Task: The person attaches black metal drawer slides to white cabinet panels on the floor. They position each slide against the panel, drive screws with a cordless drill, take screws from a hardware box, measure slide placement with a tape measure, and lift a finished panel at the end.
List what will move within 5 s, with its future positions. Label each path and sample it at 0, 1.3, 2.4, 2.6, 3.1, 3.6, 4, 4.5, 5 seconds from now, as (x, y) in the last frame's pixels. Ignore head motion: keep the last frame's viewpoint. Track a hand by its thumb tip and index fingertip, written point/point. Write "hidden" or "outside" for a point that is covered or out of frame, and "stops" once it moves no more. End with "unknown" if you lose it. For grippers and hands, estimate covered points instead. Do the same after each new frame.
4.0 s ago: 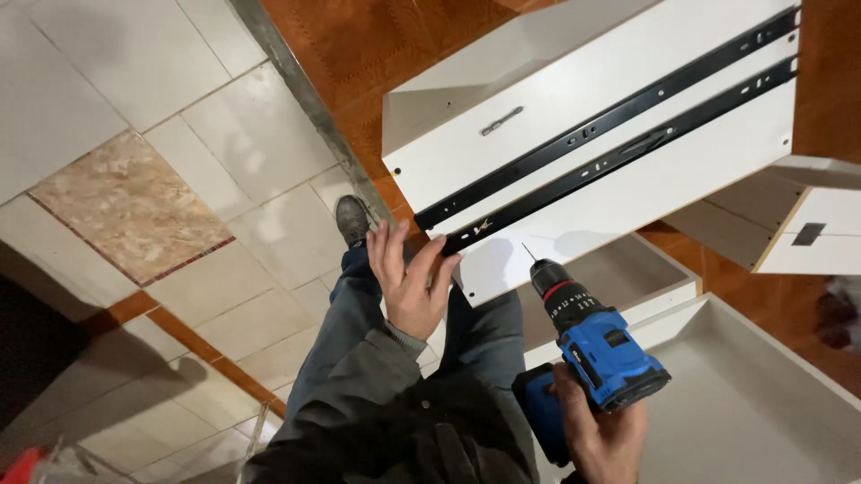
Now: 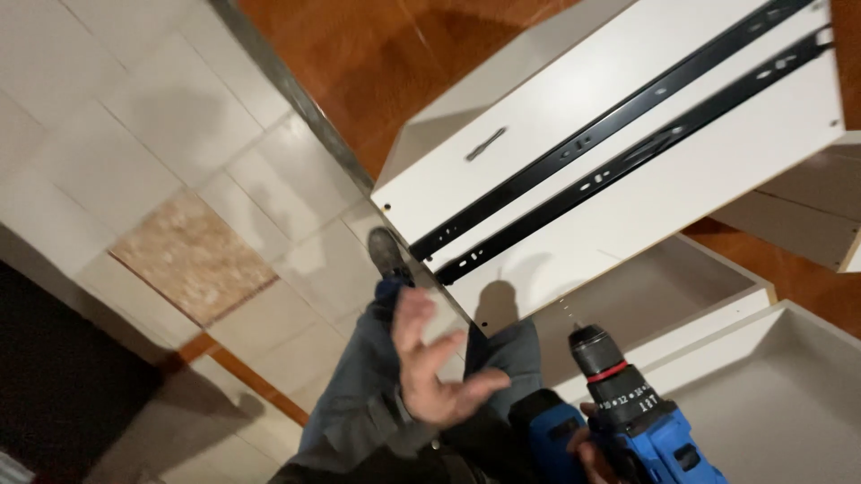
blue cordless drill: (639, 428) outside outside outside outside outside outside outside outside
thin twist drill bit: (570, 313) outside (585, 298) (589, 262) (597, 272) (607, 284) (615, 295) stops
metal screwdriver bit: (486, 144) (486, 144) (486, 144) (486, 144) (486, 144) (486, 144) (486, 144) (486, 144) (586, 304)
left hand: (506, 374)/(456, 325) outside (589, 317)/(578, 300) (582, 263)/(569, 253) (546, 218)/(531, 213) (620, 296)/(651, 265) outside (589, 215)/(580, 187) (533, 90)/(524, 77)
right hand: (580, 445)/(584, 409) outside outside outside outside outside outside outside outside

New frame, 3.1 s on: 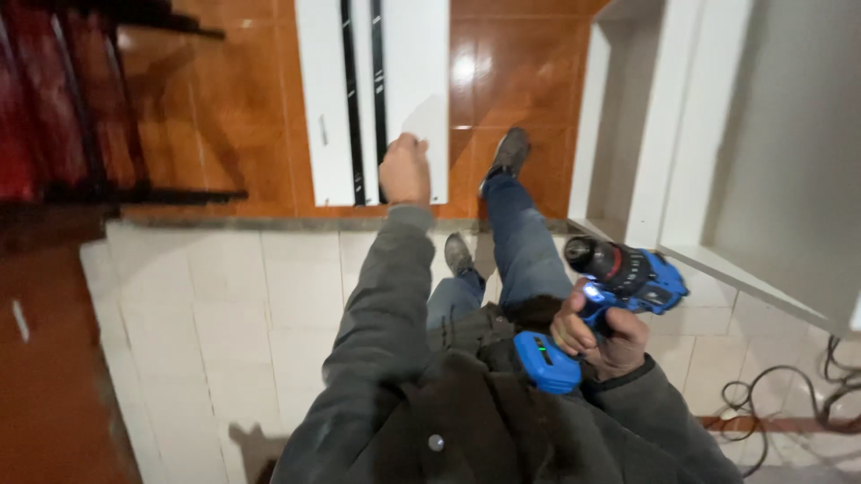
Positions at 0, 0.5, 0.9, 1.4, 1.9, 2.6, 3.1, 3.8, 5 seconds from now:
blue cordless drill: (630, 278) (713, 356) (776, 355) (732, 299) (624, 253) (657, 245) (689, 299) (731, 329) (775, 368)
metal screwdriver bit: (323, 130) (323, 130) (323, 130) (323, 130) (400, 140) (619, 169) (780, 253) (674, 204) (735, 233)
left hand: (421, 143)/(415, 150) (446, 130)/(417, 101) (655, 172)/(654, 138) (391, 119)/(373, 115) (331, 109)/(324, 109) (570, 141)/(598, 150) (712, 211)/(737, 221) (749, 232)/(759, 234) outside
right hand: (620, 313)/(579, 305) (693, 394)/(635, 362) (755, 397)/(699, 366) (712, 331)/(656, 308) (595, 288)/(562, 269) (620, 276)/(586, 252) (643, 315)/(637, 283) (779, 317)/(774, 283) (677, 280)/(656, 265)

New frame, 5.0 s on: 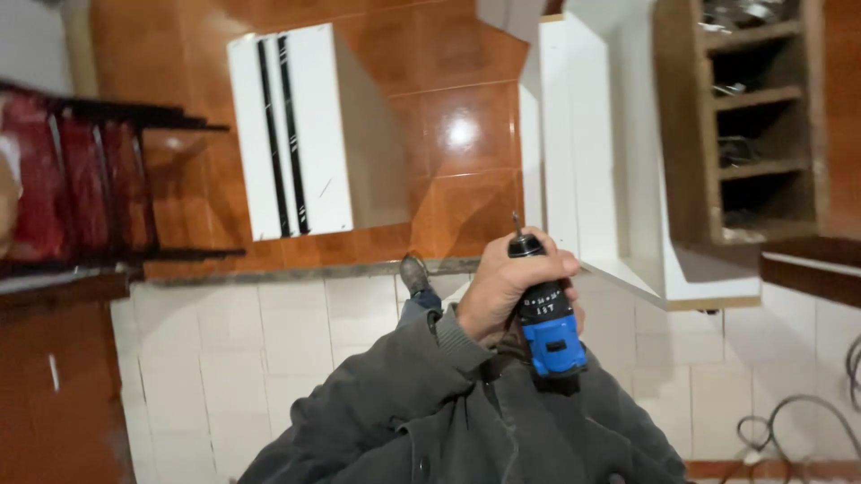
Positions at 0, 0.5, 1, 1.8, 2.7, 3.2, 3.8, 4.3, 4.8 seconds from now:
blue cordless drill: (548, 325) (654, 332) (674, 362) (694, 361) (622, 334) (494, 297) (353, 288) (309, 273) (276, 254)
metal screwdriver bit: (517, 223) (638, 228) (716, 255) (755, 261) (597, 221) (413, 237) (294, 265) (270, 249) (244, 233)
small screw: hidden hidden hidden hidden (592, 208) (383, 231) (268, 262) (277, 248) (276, 236)
left hand: (574, 264)/(557, 263) (734, 242)/(733, 239) (692, 191)/(685, 191) (686, 212)/(673, 213) (586, 183)/(595, 179) (373, 233)/(382, 230) (260, 263)/(268, 261) (271, 250)/(277, 248) (273, 250)/(279, 236)
right hand: (494, 269)/(480, 260) (609, 294)/(606, 280) (621, 327)/(647, 307) (654, 337)/(663, 316) (576, 316)/(574, 317) (449, 369)/(452, 369) (339, 316)/(345, 309) (302, 296)/(307, 277) (286, 266)/(270, 234)

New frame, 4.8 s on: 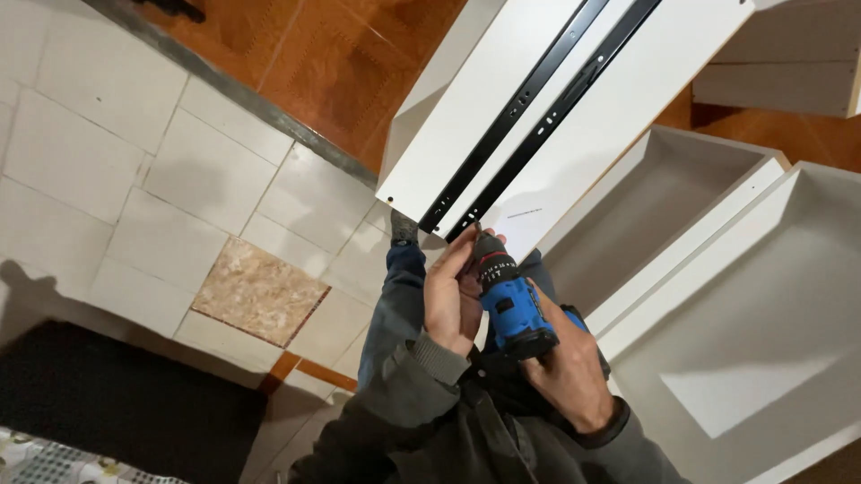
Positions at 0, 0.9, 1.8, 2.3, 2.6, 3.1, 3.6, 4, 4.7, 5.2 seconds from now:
blue cordless drill: (514, 307) (516, 292) (532, 275) (527, 264) (529, 254) (534, 243) (535, 239) (516, 244) (589, 304) (588, 322)
metal screwdriver bit: (478, 230) (477, 222) (484, 222) (477, 223) (474, 223) (475, 214) (475, 217) (489, 226) (517, 245) (524, 260)
left hand: (463, 244)/(478, 228) (465, 240)/(477, 225) (454, 268)/(443, 256) (465, 255)/(461, 244) (466, 251)/(465, 245) (470, 244)/(472, 240) (474, 246)/(479, 243) (474, 248)/(476, 244) (469, 269)/(455, 250) (474, 261)/(460, 244)
right hand: (524, 339)/(530, 280) (530, 332)/(533, 271) (529, 317)/(541, 310) (514, 299)/(533, 298) (519, 295)/(530, 291) (521, 282)/(534, 280) (527, 279)/(536, 268) (512, 279)/(511, 255) (571, 343)/(577, 334) (569, 359)/(574, 341)

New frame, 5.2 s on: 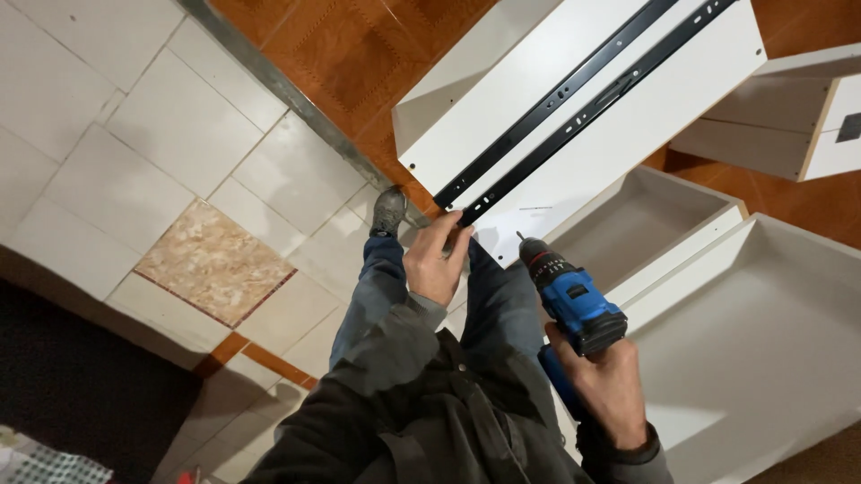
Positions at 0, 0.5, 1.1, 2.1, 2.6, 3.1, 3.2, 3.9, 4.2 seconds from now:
blue cordless drill: (573, 301) (556, 304) (555, 316) (576, 351) (576, 369) (562, 360) (559, 363) (580, 354) (572, 336)
metal screwdriver bit: (519, 235) (512, 235) (519, 249) (535, 259) (507, 312) (523, 315) (524, 316) (555, 331) hidden
left hand: (468, 232)/(457, 213) (471, 250)/(450, 218) (488, 245)/(451, 210) (523, 287)/(542, 277) (583, 396)/(602, 364) (589, 385)/(581, 363) (589, 379)/(579, 357) (580, 323)/(590, 327) (543, 247)/(558, 242)
right hand: (551, 334)/(557, 318) (537, 337)/(545, 328) (536, 348)/(544, 341) (537, 366)/(542, 354) (555, 386)/(517, 379) (551, 377)/(514, 379) (550, 373)/(513, 374) (559, 364)/(522, 360) (567, 363)/(527, 347)

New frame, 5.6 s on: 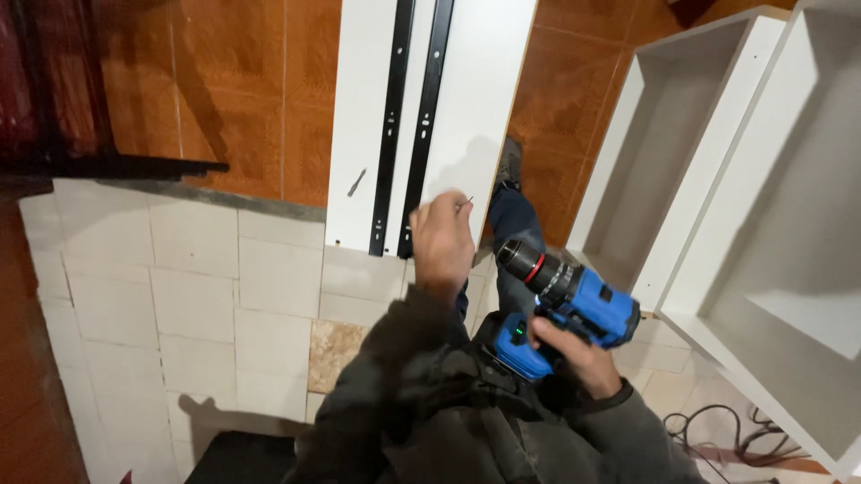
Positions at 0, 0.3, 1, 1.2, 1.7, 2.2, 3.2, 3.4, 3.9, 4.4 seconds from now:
blue cordless drill: (576, 296) (547, 333) (562, 349) (556, 349) (607, 357) (763, 371) outside (838, 223) (785, 231) (785, 231)
thin twist drill bit: (465, 203) (504, 240) (514, 269) (514, 269) (521, 264) (622, 277) outside outside (833, 177) (833, 177)
left hand: (465, 212)/(463, 203) (478, 223)/(500, 222) (494, 249)/(511, 253) (493, 250)/(512, 251) (539, 278)/(546, 267) (683, 318)/(661, 314) (647, 273)/(642, 264) (647, 272)/(646, 262) (530, 193)/(521, 178) (411, 100)/(397, 80)
right hand: (536, 322)/(535, 316) (534, 312)/(525, 297) (541, 285)/(518, 278) (539, 290)/(520, 283) (547, 305)/(528, 287) (610, 331)/(626, 323) (778, 217)/(794, 212) (736, 228)/(748, 229) (535, 208)/(540, 195) (436, 38)/(441, 25)

